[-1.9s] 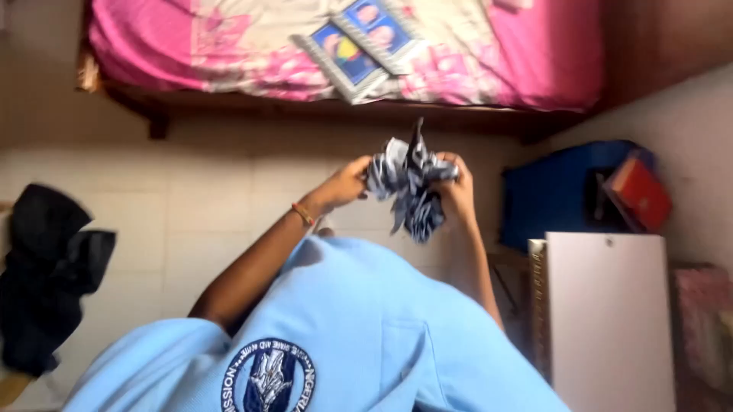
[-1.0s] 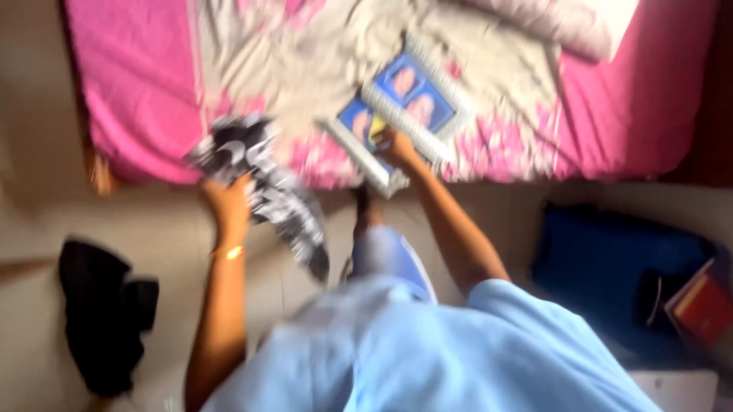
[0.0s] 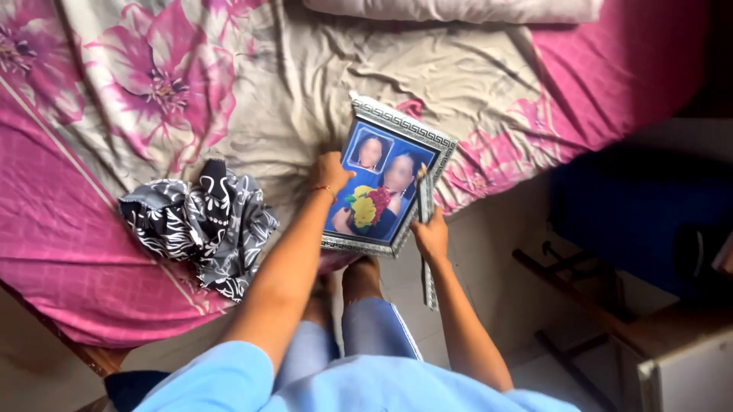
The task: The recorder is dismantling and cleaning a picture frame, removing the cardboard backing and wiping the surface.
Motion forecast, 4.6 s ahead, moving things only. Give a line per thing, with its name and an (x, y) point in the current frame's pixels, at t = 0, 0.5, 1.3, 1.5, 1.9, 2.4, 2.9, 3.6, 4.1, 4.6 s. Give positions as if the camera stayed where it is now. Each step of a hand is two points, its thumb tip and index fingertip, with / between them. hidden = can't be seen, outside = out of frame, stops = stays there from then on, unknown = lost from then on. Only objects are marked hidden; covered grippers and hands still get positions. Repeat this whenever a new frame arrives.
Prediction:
silver picture frame with blue portrait: (380, 183) (384, 175) (321, 361) (321, 344) (314, 340) (259, 305) (293, 368) (288, 372) (289, 388) (266, 386)
silver patterned frame strip: (427, 238) (441, 246) (461, 277) (521, 212) (623, 157) (532, 320) outside outside outside outside
left hand: (356, 175)/(343, 164) (403, 269)/(397, 254) outside outside outside outside outside outside outside outside
right hand: (413, 223)/(426, 213) (401, 241)/(428, 197) (437, 329)/(427, 286) (459, 272)/(478, 246) (596, 197)/(648, 184) outside/(565, 411) outside outside outside outside

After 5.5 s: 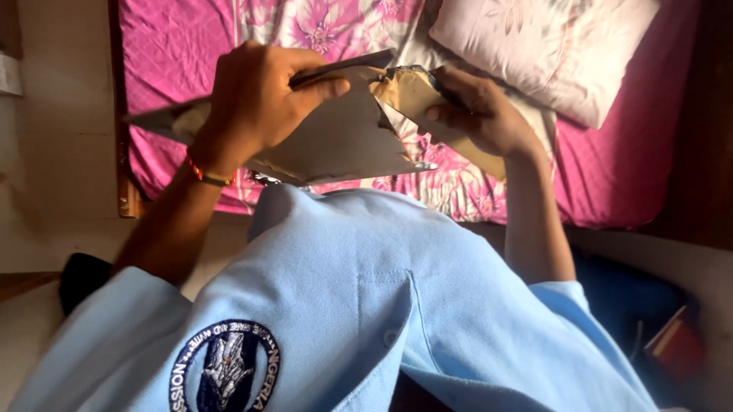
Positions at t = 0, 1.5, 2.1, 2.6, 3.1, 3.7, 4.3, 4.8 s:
silver picture frame with blue portrait: (315, 132) hidden hidden (361, 78) (380, 96) (372, 108) (392, 103) (367, 124)
silver patterned frame strip: (441, 114) (507, 77) (575, 55) (536, 82) (537, 110) (562, 86) (476, 95) (480, 88)
right hand: (431, 119)/(426, 95) (511, 53)/(512, 19) (617, 30)/(631, 14) (595, 130)/(589, 111) (538, 129)/(537, 113) (511, 123)/(510, 118) (485, 125)/(487, 103) (483, 130)/(489, 106)

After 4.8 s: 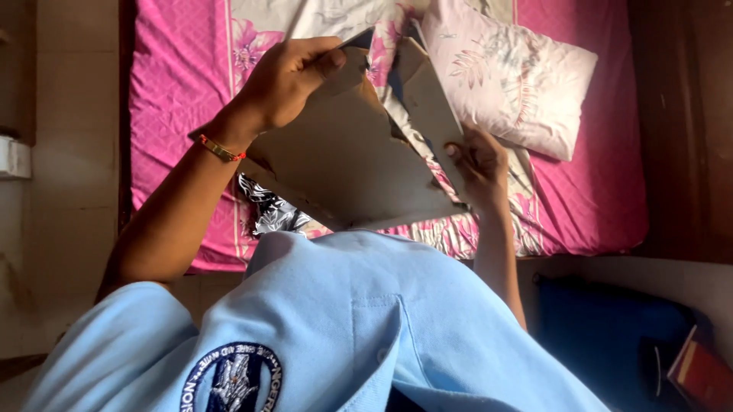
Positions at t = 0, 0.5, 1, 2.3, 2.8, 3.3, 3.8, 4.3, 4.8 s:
silver picture frame with blue portrait: (338, 154) (338, 155) (333, 159) (338, 157) (349, 142) (358, 162) (356, 161) (361, 175) (355, 168)
silver patterned frame strip: (438, 114) (419, 119) (409, 121) (380, 108) (351, 96) (349, 110) (352, 114) (357, 116) (352, 111)
left hand: (344, 57)/(339, 75) (334, 59)/(318, 83) (334, 62)/(326, 78) (337, 91)/(327, 73) (270, 100)/(256, 86) (251, 117)/(238, 112) (250, 118)/(216, 73) (239, 111)/(236, 94) (234, 111)/(235, 97)
right hand: (447, 150)/(448, 129) (445, 153)/(444, 130) (430, 155)/(429, 125) (413, 145)/(412, 120) (532, 127)/(552, 89) (475, 147)/(487, 130) (481, 141)/(491, 113) (464, 156)/(474, 122) (457, 149)/(466, 121)

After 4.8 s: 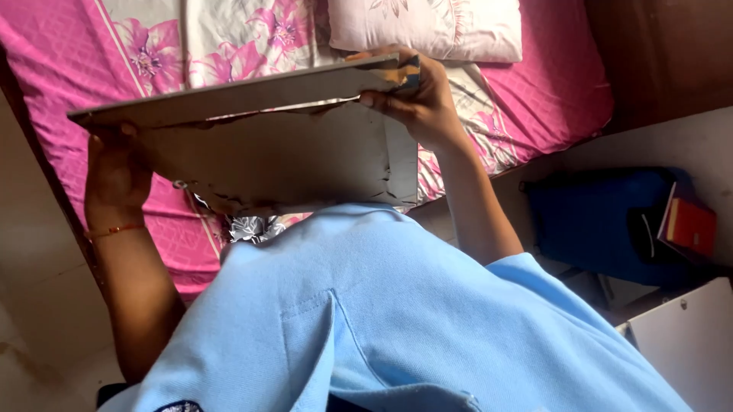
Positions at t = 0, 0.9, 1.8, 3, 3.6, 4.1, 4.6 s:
silver picture frame with blue portrait: (275, 154) (278, 161) (294, 167) (284, 166) (268, 175) stops
silver patterned frame strip: (246, 94) (232, 98) (250, 155) (203, 138) (203, 133) (205, 135) (219, 135)
left hand: (128, 133)/(124, 118) (98, 111)/(133, 97) (294, 176)/(299, 158) (263, 109)/(271, 93) (267, 83)/(266, 94) (276, 98)/(276, 84) (266, 92)/(275, 109)
right hand: (364, 101)/(363, 66) (312, 100)/(316, 80) (318, 145)/(321, 120) (325, 113)/(344, 119) (323, 110)/(324, 100) (327, 111)/(325, 101) (317, 114)/(315, 102)

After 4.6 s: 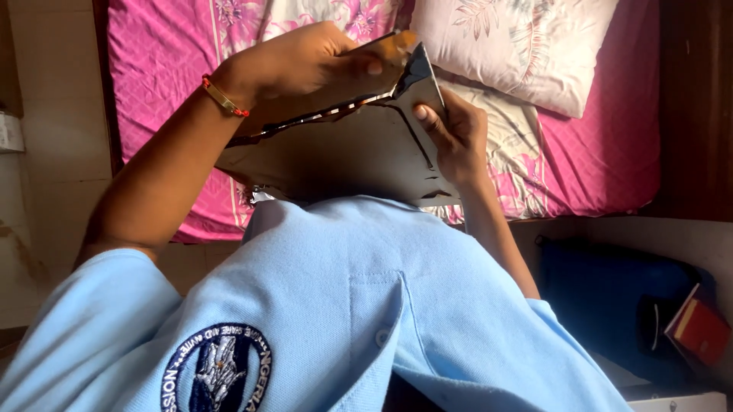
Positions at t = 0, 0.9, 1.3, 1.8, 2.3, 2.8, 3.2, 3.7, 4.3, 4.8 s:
silver picture frame with blue portrait: (344, 149) (338, 150) (340, 151) (345, 149) (351, 145) (353, 159) (348, 163) (359, 157) (346, 158) (344, 156)
silver patterned frame strip: (315, 96) (286, 96) (283, 97) (292, 106) (300, 99) (287, 116) (265, 128) (258, 120) (273, 124) (300, 124)
left hand: (381, 71)/(372, 90) (386, 86)/(371, 75) (387, 86)/(395, 63) (386, 101)/(403, 73) (381, 106)/(370, 94) (388, 111)/(386, 86) (388, 107)/(380, 86) (383, 98)/(375, 76) (383, 92)/(380, 70) (385, 95)/(387, 85)
right hand: (417, 107)/(412, 96) (416, 108)/(418, 109) (416, 105)/(413, 96) (414, 115)/(418, 113) (404, 122)/(421, 126) (416, 122)/(415, 117) (417, 123)/(414, 122) (409, 119)/(414, 120) (408, 117)/(407, 114) (409, 119)/(406, 116)

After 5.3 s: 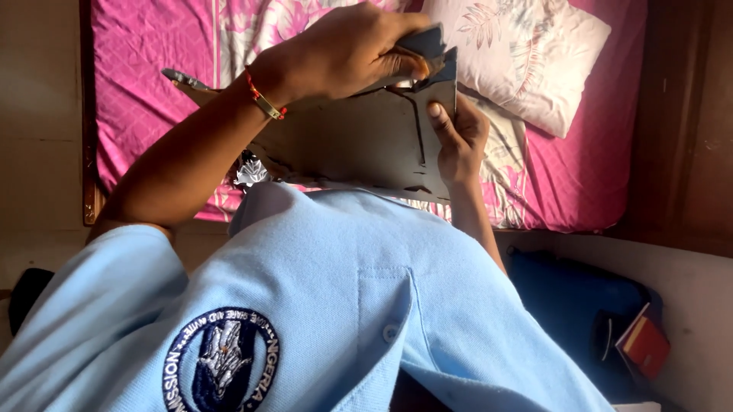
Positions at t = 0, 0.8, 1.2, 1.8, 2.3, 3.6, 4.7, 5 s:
silver picture frame with blue portrait: (344, 135) (376, 92) (396, 73) (485, 80) (554, 112) (496, 110) (474, 90) (459, 83)
silver patterned frame strip: (332, 82) (329, 51) (386, 73) (423, 46) (423, 98) (445, 44) (464, 14) (426, 51)
left hand: (429, 76)/(424, 43) (404, 100)/(417, 75) (431, 148)/(449, 155) (429, 133)/(441, 129) (290, 106)/(376, 125) (436, 98)/(472, 38) (465, 51)/(467, 20) (444, 59)/(450, 57)
right hand: (434, 104)/(429, 98) (423, 136)/(438, 83) (470, 114)/(452, 119) (460, 129)/(439, 127) (508, 119)/(490, 124) (534, 125)/(501, 100) (526, 128)/(502, 106) (515, 135)/(494, 120)

